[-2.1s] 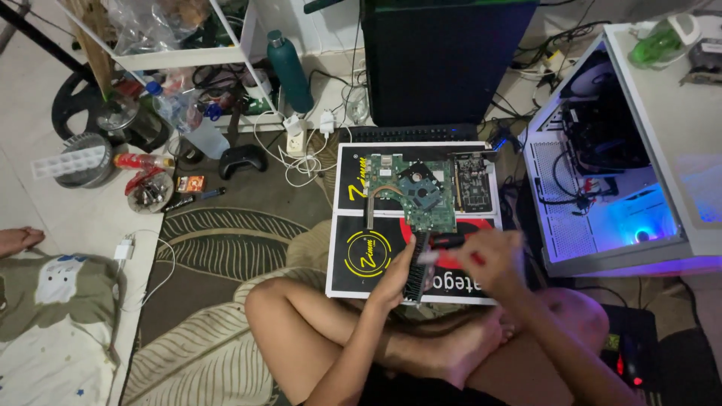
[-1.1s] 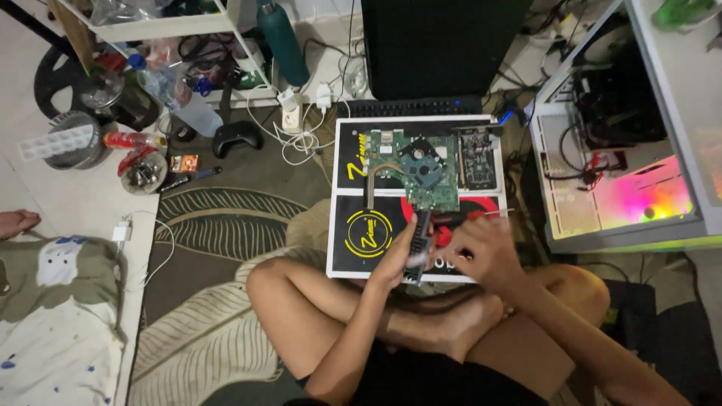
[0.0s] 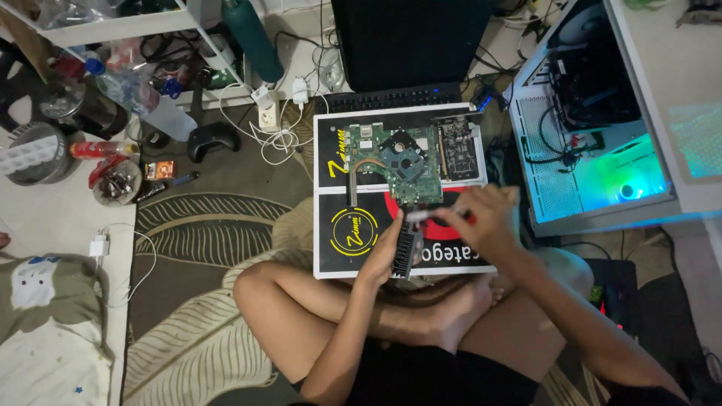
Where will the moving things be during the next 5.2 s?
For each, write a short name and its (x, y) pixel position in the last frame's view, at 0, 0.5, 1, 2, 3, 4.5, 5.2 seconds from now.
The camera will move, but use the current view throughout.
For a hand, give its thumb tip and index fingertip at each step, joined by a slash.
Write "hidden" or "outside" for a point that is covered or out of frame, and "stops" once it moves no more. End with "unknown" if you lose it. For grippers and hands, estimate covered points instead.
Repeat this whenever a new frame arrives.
black finned heatsink: (404, 245) (406, 240) (405, 238) (408, 236) (408, 233) stops
red and white toothbrush: (444, 213) (432, 240) (432, 244) (428, 246) (451, 206) (450, 205) (436, 219)
left hand: (406, 212)/(418, 224) (403, 211)/(416, 226) (399, 206)/(416, 224) (402, 207)/(416, 219) (395, 202)/(421, 204) (405, 201)/(415, 212) (408, 197)/(415, 209)
right hand: (435, 212)/(460, 215) (427, 243)/(446, 243) (424, 251)/(443, 250) (419, 243)/(443, 248) (447, 207)/(469, 214) (444, 206)/(472, 214) (432, 219)/(452, 227)

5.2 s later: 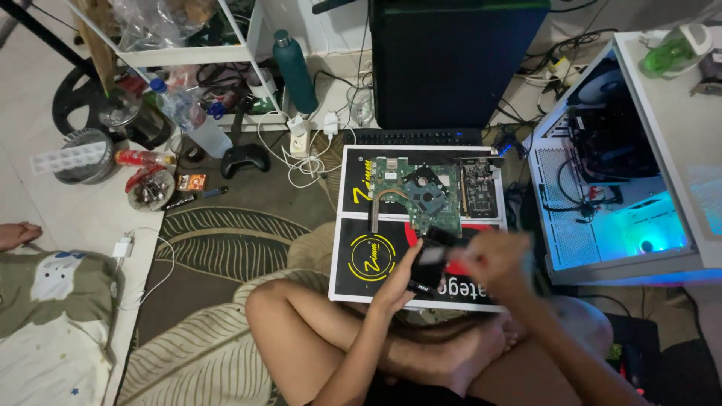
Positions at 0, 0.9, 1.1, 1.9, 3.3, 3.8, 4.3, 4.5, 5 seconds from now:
red and white toothbrush: (457, 255) (456, 257) (473, 239) (453, 286) (458, 264) (471, 247) (450, 274) (451, 272) (474, 242)
left hand: (431, 231)/(435, 245) (413, 228)/(431, 236) (430, 233)/(436, 246) (420, 238)/(440, 251) (432, 244)/(440, 258) (428, 242)/(439, 258) (426, 254)/(439, 256) (422, 255)/(435, 254) (431, 240)/(439, 256)
right hand: (453, 254)/(472, 264) (449, 249)/(473, 260) (469, 241)/(490, 246) (444, 282)/(466, 280) (453, 260)/(471, 273) (464, 246)/(490, 255) (441, 269)/(471, 278) (444, 268)/(469, 276) (468, 243)/(494, 252)

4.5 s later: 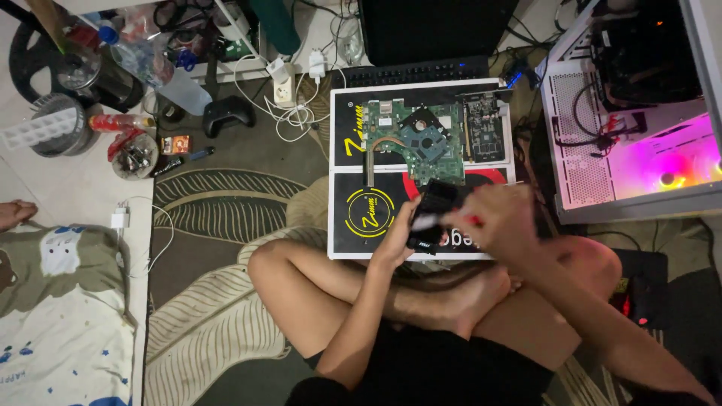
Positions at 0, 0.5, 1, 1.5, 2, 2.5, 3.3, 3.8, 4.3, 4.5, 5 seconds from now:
black finned heatsink: (432, 217) (426, 214) (426, 214) (426, 207) (427, 207) (428, 210) (429, 206) (428, 209) (429, 206) (427, 207) (423, 200)
red and white toothbrush: (450, 218) (475, 183) (453, 229) (448, 230) (485, 183) (454, 223) (460, 207) (474, 183) (446, 219) (469, 185) (481, 193)
left hand: (420, 199)/(434, 197) (428, 184)/(439, 199) (423, 183)/(436, 197) (423, 175)/(435, 190) (422, 179)/(443, 191) (423, 180)/(442, 197) (424, 179)/(442, 193) (423, 181)/(440, 193) (424, 179)/(438, 191) (425, 178)/(439, 190) (402, 170)/(436, 188)
right hand: (443, 214)/(470, 220) (469, 184)/(498, 192) (449, 233)/(463, 230) (442, 231)/(464, 233) (478, 184)/(499, 191) (447, 224)/(463, 228) (446, 204)/(475, 216) (468, 183)/(494, 193) (432, 221)/(465, 221) (462, 184)/(490, 196) (486, 194)/(490, 199)

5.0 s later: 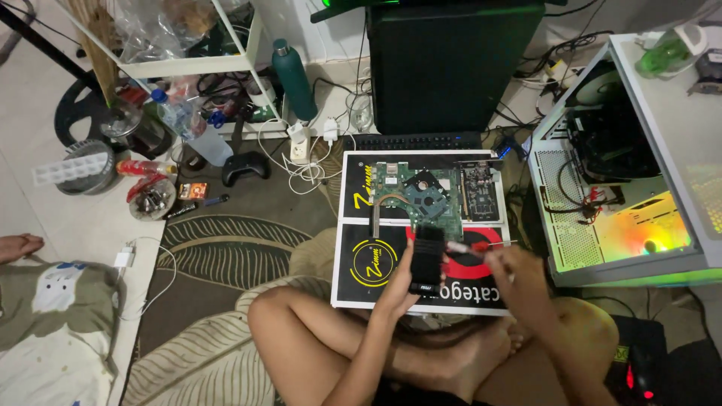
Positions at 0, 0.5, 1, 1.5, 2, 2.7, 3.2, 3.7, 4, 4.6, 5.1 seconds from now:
red and white toothbrush: (479, 256) (441, 275) (435, 271) (440, 273) (447, 277) (476, 285) (447, 264) (476, 272) (458, 264) (448, 263) (473, 262)
left hand: (409, 232)/(439, 250) (391, 238)/(443, 249) (376, 241)/(439, 244) (395, 237)/(435, 242) (415, 243)/(442, 246) (412, 242)/(441, 247) (415, 244)/(442, 251) (416, 246)/(440, 258) (413, 248)/(435, 252) (420, 244)/(433, 256) (411, 247)/(435, 252)
right hand: (484, 257)/(488, 262) (456, 288)/(450, 273) (449, 282)/(444, 268) (457, 284)/(454, 271) (464, 290)/(459, 276) (496, 300)/(491, 288) (454, 271)/(457, 267) (485, 277)/(490, 281) (464, 269)/(476, 272) (446, 263)/(464, 266) (479, 268)/(492, 271)

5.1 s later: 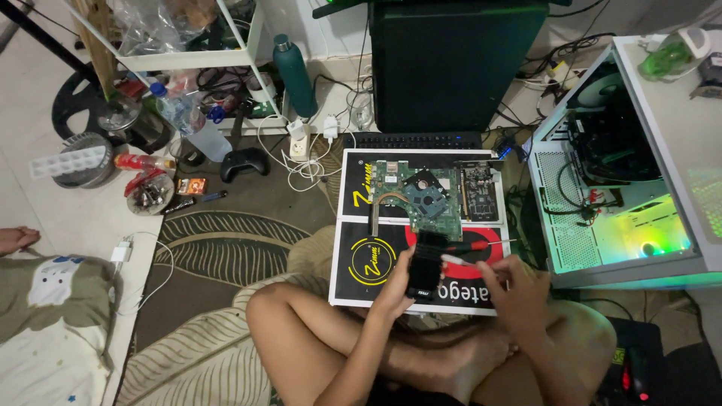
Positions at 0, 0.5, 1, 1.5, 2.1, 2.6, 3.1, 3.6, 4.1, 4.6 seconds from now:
black finned heatsink: (425, 266) (427, 268) (430, 271) (432, 271) (430, 274) (431, 276) (434, 281) (430, 276) stops
red and white toothbrush: (475, 264) (474, 264) (447, 257) (461, 251) (481, 264) (480, 260) (455, 250) (465, 256) (488, 265) (450, 287)
left hand: (412, 247)/(437, 253) (413, 248)/(438, 255) (424, 248)/(436, 261) (428, 242)/(442, 255) (430, 246)/(440, 259) (430, 250)/(439, 261) (431, 253)/(441, 259) (427, 251)/(439, 259) (421, 246)/(437, 257) (421, 246)/(434, 256)
right hand: (481, 269)/(494, 272) (478, 267)/(491, 279) (444, 258)/(464, 258) (460, 253)/(480, 257) (483, 260)/(501, 266) (482, 262)/(500, 268) (455, 250)/(473, 255) (467, 256)/(485, 263) (484, 265)/(506, 272) (447, 285)/(463, 295)

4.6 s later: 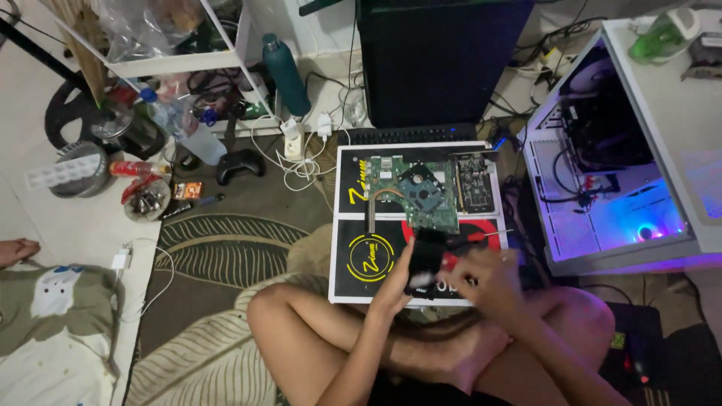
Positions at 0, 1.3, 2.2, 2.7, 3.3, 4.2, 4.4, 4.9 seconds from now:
red and white toothbrush: (444, 276) (441, 275) (466, 236) (438, 274) (462, 261) (463, 256) (452, 267) (444, 305)
left hand: (415, 237)/(429, 246) (408, 233)/(429, 243) (409, 235)/(431, 237) (399, 236)/(430, 252) (414, 249)/(427, 260) stops
right hand: (441, 275)/(458, 284) (437, 273)/(456, 279) (466, 238)/(477, 241) (449, 279)/(451, 277) (473, 278)/(470, 265) (480, 277)/(481, 272) (477, 288)/(477, 284) (464, 316)/(461, 310)

